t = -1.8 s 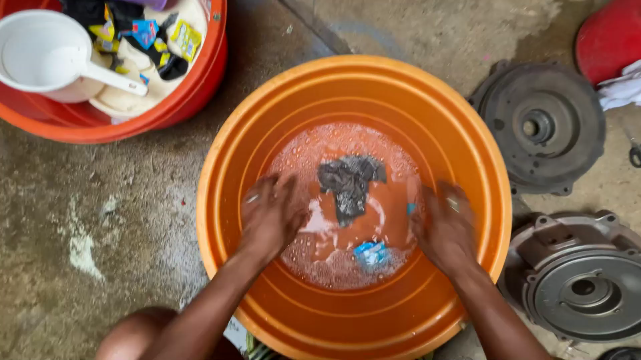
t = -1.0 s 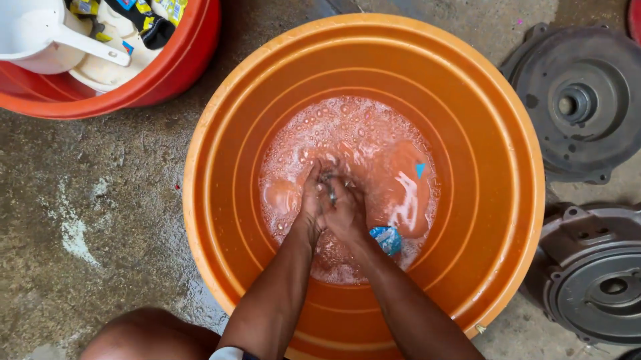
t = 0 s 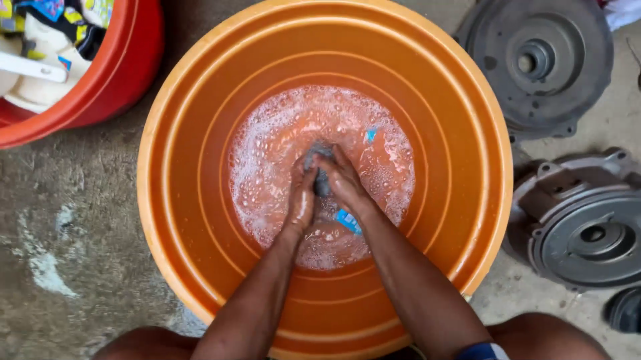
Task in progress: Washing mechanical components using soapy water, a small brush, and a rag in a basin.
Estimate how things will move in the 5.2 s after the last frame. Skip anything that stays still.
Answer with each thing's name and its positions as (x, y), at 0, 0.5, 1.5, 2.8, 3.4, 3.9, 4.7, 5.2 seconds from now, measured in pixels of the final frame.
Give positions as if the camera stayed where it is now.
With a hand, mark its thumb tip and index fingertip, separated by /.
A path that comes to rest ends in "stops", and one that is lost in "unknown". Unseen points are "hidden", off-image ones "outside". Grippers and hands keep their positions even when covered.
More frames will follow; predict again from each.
grey rag: (320, 168) (313, 164) (318, 172) (305, 173) (303, 177) (303, 174) (294, 174) (306, 171)
dark round ribbed metal cover: (536, 62) (536, 62) (552, 55) (597, 83) outside outside (612, 251) (568, 258)
left hand: (320, 167)/(322, 160) (316, 140)/(322, 152) (336, 203)/(335, 171) (327, 212)/(309, 173) (318, 200)/(305, 172) (315, 208)/(308, 171) (321, 199)/(303, 173) (327, 201)/(317, 169)
right hand: (311, 153)/(326, 140) (313, 176)/(320, 155) (556, 110)/(527, 116) (630, 138)/(589, 126) outside outside outside unknown

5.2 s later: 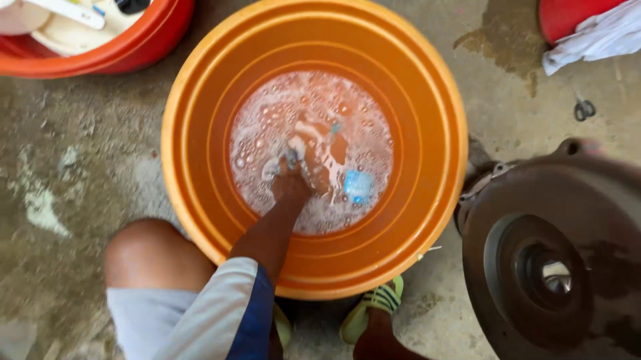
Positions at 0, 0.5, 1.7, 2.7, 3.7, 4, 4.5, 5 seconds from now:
grey rag: (289, 159) (280, 174) (287, 145) (317, 132) hidden hidden hidden hidden
dark round ribbed metal cover: (497, 215) (421, 168) (335, 124) (341, 126) (280, 150) (289, 154) (310, 149) (312, 145)
left hand: (306, 188)/(299, 159) (294, 188)/(290, 191) (297, 158)/(297, 144) (329, 151)/(317, 135) (210, 123)/(246, 130) (209, 130)/(245, 136) (243, 150)/(255, 163) (251, 159)/(261, 169)

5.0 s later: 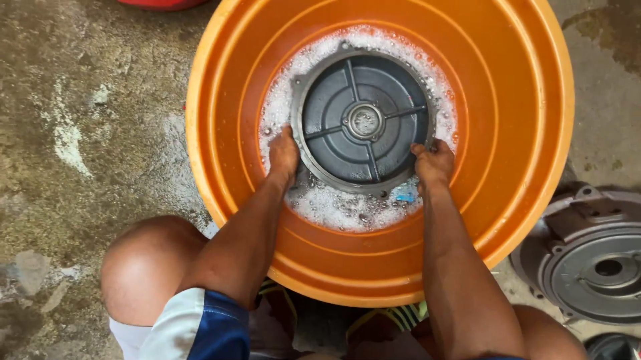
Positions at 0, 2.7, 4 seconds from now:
grey rag: hidden (405, 161) (419, 164)
blue detergent sachet: (405, 195) hidden (349, 186)
left hand: (292, 126)/(300, 138) (371, 210)/(372, 210) (364, 191)/(340, 198)
right hand: (415, 144)/(427, 141) (420, 166)/(428, 162) (423, 175)/(432, 167)

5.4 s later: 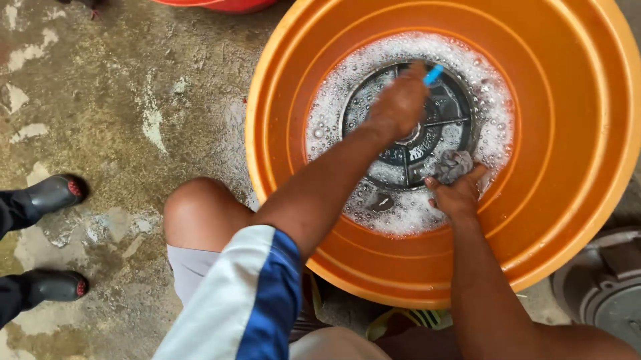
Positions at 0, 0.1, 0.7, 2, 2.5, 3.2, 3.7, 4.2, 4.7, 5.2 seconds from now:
blue detergent sachet: (433, 75) (449, 98) (398, 91) (463, 78) (389, 59) (380, 97) (424, 93) (377, 99) (378, 86) (392, 86)
left hand: (422, 92)/(418, 84) (435, 112)/(435, 93) (391, 101)/(389, 102) (472, 80)/(443, 95) (400, 58)/(380, 79) (376, 105)/(374, 99) (429, 89)/(415, 104) (374, 95)/(372, 97) (385, 82)/(363, 103) (399, 82)/(378, 93)

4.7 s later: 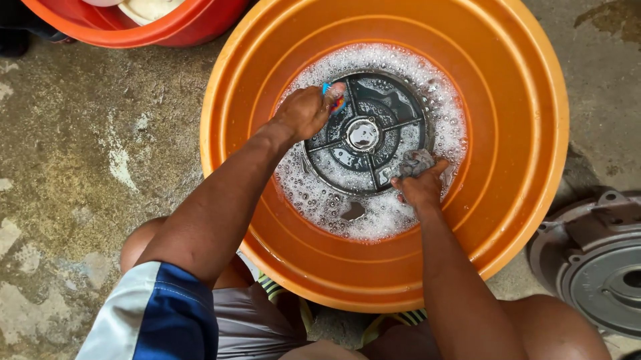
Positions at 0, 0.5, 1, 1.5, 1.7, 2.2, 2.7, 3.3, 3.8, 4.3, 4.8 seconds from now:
grey rag: (416, 164) (415, 164) (414, 165) (419, 166) (418, 168) (410, 170) (417, 169) (430, 170) (424, 157) (369, 86) (356, 95)
blue detergent sachet: (334, 97) (348, 95) (360, 77) (356, 80) (346, 77) (454, 119) (344, 110) hidden hidden hidden hidden
left hand: (338, 93)/(323, 115) (353, 90)/(337, 103) (370, 75)/(351, 100) (354, 75)/(350, 98) (348, 81)/(340, 95) (439, 116)/(446, 104) (354, 116)/(342, 125) (309, 36)/(281, 20) (311, 127)/(305, 141) (302, 122)/(302, 140) (305, 116)/(310, 141)
right hand: (399, 181)/(431, 164) (397, 181)/(430, 164) (399, 183)/(429, 167) (402, 183)/(433, 167) (400, 184)/(432, 167) (397, 185)/(426, 169) (399, 187)/(429, 171) (415, 186)/(444, 168) (424, 164)/(441, 158) (366, 100)/(361, 85) (348, 112)/(353, 94)

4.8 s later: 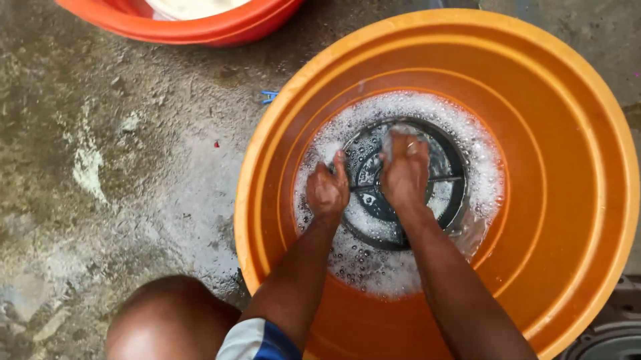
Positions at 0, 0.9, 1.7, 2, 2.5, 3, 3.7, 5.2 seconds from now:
grey rag: (396, 140) (362, 163) (377, 159) (366, 155) (390, 167) (360, 163) (391, 129) (359, 174)
right hand: (383, 155)/(392, 137) (363, 161)/(360, 161) (387, 180)/(382, 171) (359, 164)/(352, 154) (386, 189)/(390, 180) (359, 178)/(355, 165) (389, 146)/(386, 128) (367, 190)/(357, 179)

